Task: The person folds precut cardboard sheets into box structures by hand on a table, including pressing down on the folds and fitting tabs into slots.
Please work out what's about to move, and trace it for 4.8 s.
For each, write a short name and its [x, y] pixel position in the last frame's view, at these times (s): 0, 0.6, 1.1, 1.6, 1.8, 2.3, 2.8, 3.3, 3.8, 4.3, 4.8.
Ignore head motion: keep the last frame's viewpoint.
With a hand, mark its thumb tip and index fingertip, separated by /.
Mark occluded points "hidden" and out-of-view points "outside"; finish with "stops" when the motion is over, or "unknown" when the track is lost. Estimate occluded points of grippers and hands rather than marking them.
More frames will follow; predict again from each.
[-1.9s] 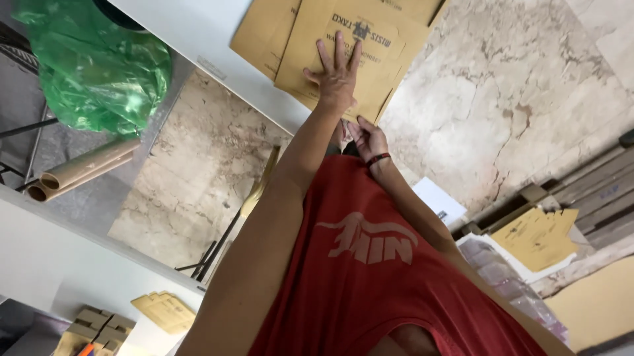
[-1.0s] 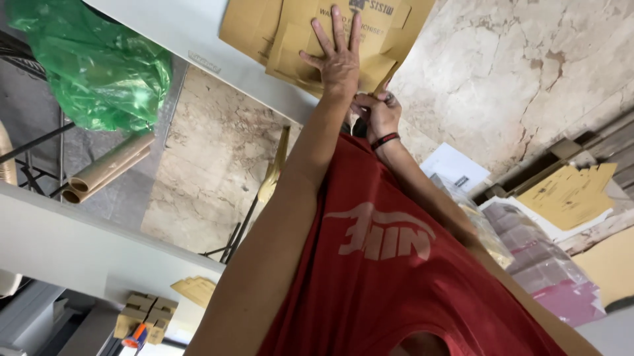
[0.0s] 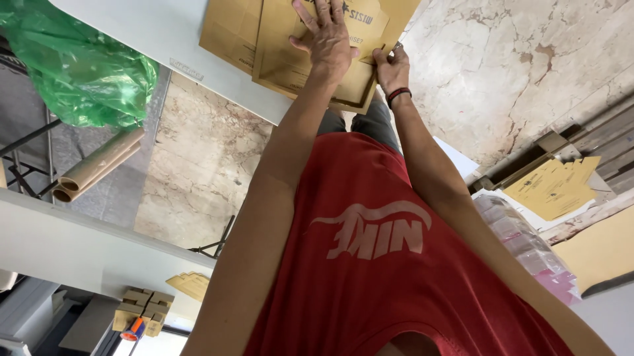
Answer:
stack of printed precut cardboard sheets: [332, 42] [319, 35] [325, 20] [328, 20] [327, 25] [326, 22] [330, 18] [330, 11] stops
left hand: [359, 50]/outside [371, 50]/outside [358, 52]/outside [326, 50]/[377, 21] [328, 39]/outside [337, 47]/outside [359, 47]/outside [318, 48]/outside [343, 46]/outside [346, 46]/outside [323, 48]/outside
right hand: [375, 47]/[377, 40] [360, 57]/[366, 58] [361, 56]/[365, 60] [364, 51]/[379, 69] [359, 48]/[378, 68] [357, 43]/[375, 62] [365, 46]/[379, 62] [357, 43]/[366, 50] [363, 41]/[381, 52] [362, 46]/[368, 55] [359, 46]/[356, 42]

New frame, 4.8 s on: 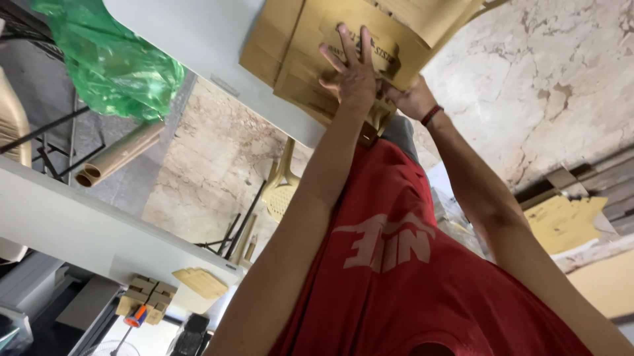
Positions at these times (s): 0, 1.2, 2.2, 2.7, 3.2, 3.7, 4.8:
stack of printed precut cardboard sheets: [365, 44] [364, 48] [357, 64] [355, 67] [354, 64] [365, 43] [367, 41]
left hand: [350, 78]/[362, 24] [389, 70]/[342, 15] [370, 59]/[348, 19] [369, 96]/[356, 37] [335, 83]/[356, 38] [354, 90]/[356, 39] [343, 83]/[355, 36]
right hand: [384, 82]/[382, 77] [394, 65]/[401, 83] [389, 84]/[397, 89] [378, 82]/[397, 104] [380, 80]/[388, 100] [379, 84]/[382, 93] [386, 76]/[379, 83]

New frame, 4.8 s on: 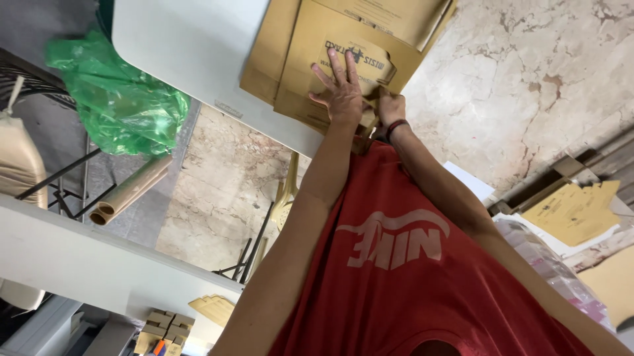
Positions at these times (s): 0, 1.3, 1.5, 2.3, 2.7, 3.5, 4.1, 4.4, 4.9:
stack of printed precut cardboard sheets: [359, 54] [362, 65] [360, 56] [408, 40] [475, 19] [357, 29] [358, 31] [354, 30] [344, 45]
left hand: [341, 96]/[347, 51] [347, 98]/[351, 52] [334, 38]/[314, 14] [370, 2]/outside outside [392, 96]/[389, 82] [339, 142]/[322, 153] [349, 142]/[320, 148] outside
right hand: [380, 84]/[375, 92] [395, 94]/[403, 94] [420, 69]/[413, 72] [444, 62]/[450, 53] [526, 54]/[539, 37] outside outside outside outside

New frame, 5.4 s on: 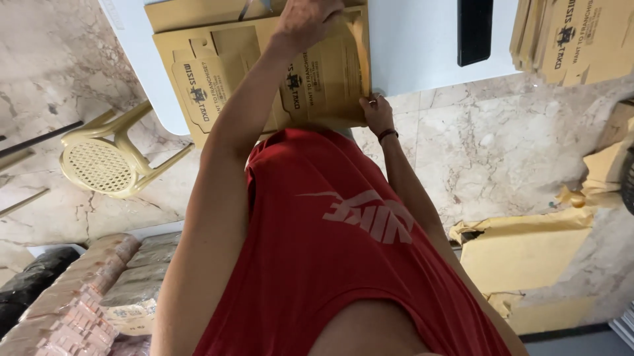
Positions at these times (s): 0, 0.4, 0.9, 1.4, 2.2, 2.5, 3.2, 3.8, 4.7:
stack of printed precut cardboard sheets: [267, 77] [263, 71] [263, 69] [260, 79] [264, 78] [265, 80] [259, 84] [268, 81] [271, 92]
right hand: [360, 97]/[365, 101] [360, 93]/[367, 98] [360, 98]/[365, 103] [359, 102]/[365, 100] [352, 100]/[367, 106] [355, 101]/[362, 107] [352, 116]/[369, 126] [357, 113]/[368, 118] [340, 56]/[339, 52]

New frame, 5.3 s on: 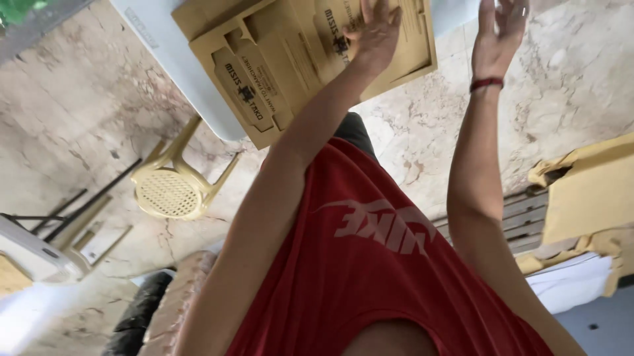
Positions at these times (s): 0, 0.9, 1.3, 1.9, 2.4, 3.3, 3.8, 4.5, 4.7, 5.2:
stack of printed precut cardboard sheets: [307, 54] [310, 61] [324, 48] [322, 51] [319, 43] [327, 38] [329, 35] [333, 30] [319, 38] [314, 40]
bunch of die-cut cardboard box blanks: hidden hidden hidden hidden hidden hidden [409, 8] [393, 3] [413, 21] [440, 63]
left hand: [361, 41]/[400, 2] [366, 55]/[400, 34] [420, 53]/[429, 54] [356, 43]/[397, 27] [361, 70]/[390, 25] [394, 89]/[405, 42] [416, 89]/[407, 78] [394, 108]/[391, 102] [396, 102]/[392, 97] [398, 97]/[390, 84]
right hand: outside [373, 90]/[366, 99] [383, 69]/[378, 89] [382, 57]/[386, 88] [371, 64]/[372, 60] [428, 58]/[418, 55] [420, 55]/[405, 60] [422, 28]/[419, 36] [447, 30]/[441, 33] [473, 66]/[470, 71]

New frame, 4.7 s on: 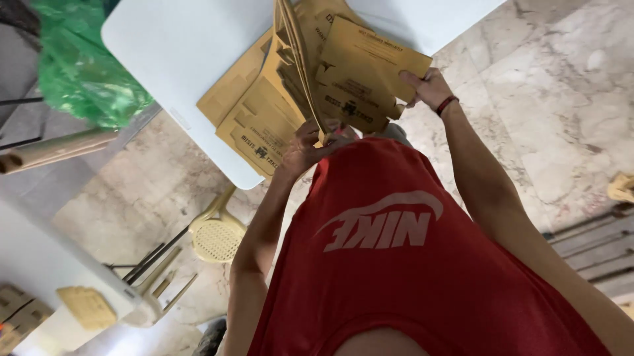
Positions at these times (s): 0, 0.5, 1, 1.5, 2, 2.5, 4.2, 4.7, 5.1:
stack of printed precut cardboard sheets: [277, 104] [280, 105] [283, 106] [298, 99] [305, 99] [305, 99] [335, 118] [325, 128] [312, 142]
bunch of die-cut cardboard box blanks: [369, 74] [377, 103] [420, 135] outside outside outside hidden hidden hidden
left hand: [345, 140]/[340, 137] [353, 136]/[345, 126] [356, 134]/[349, 122] [386, 117]/[371, 91] [368, 154]/[358, 147] [405, 185]/[393, 184] [318, 167]/[293, 168] [322, 128]/[293, 116] unknown
right hand: [400, 75]/[399, 77] [405, 100]/[410, 104] [445, 148]/[469, 154] outside outside outside [358, 124]/[355, 144] [322, 139]/[329, 138] [322, 142]/[330, 140]

